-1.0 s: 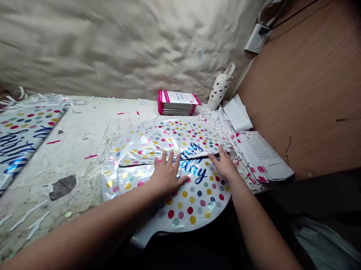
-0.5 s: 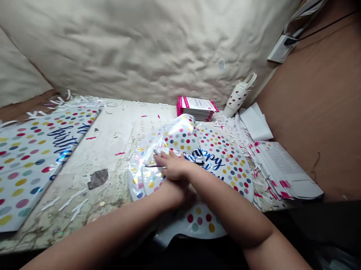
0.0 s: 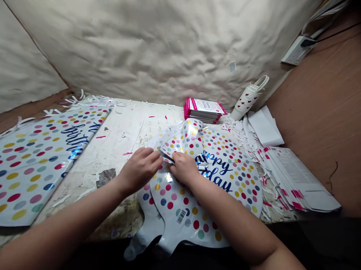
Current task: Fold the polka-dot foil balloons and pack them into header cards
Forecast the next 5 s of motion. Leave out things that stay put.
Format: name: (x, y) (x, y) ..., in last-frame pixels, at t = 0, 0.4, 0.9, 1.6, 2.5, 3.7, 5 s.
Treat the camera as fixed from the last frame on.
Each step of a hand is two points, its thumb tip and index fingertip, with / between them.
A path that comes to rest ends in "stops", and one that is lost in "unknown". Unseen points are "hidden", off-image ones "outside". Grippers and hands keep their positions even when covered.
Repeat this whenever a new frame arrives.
polka-dot happy birthday foil balloon: (182, 144) (240, 111) (186, 183) (186, 181) (190, 185) (184, 171) (193, 172)
left hand: (162, 163)/(160, 167) (171, 186)/(174, 166) (156, 139)/(157, 149) (163, 126)/(167, 123) (213, 175)/(216, 163) (188, 212)/(186, 184) (186, 172)/(179, 179)
right hand: (171, 166)/(170, 160) (248, 120)/(247, 114) (205, 204)/(197, 202) (210, 202)/(202, 202) (223, 206)/(214, 203) (201, 189)/(193, 178) (204, 163)/(204, 158)

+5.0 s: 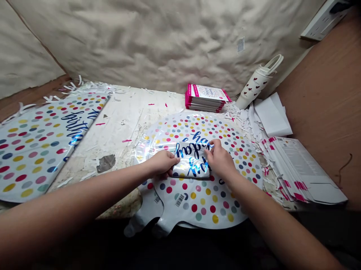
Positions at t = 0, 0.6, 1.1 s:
polka-dot happy birthday foil balloon: (191, 160) (186, 162) (192, 174)
left hand: (184, 160)/(176, 166) (186, 163)/(177, 164) (181, 172)/(185, 168)
right hand: (203, 151)/(203, 147) (183, 164)/(181, 147) (293, 159)/(290, 153)

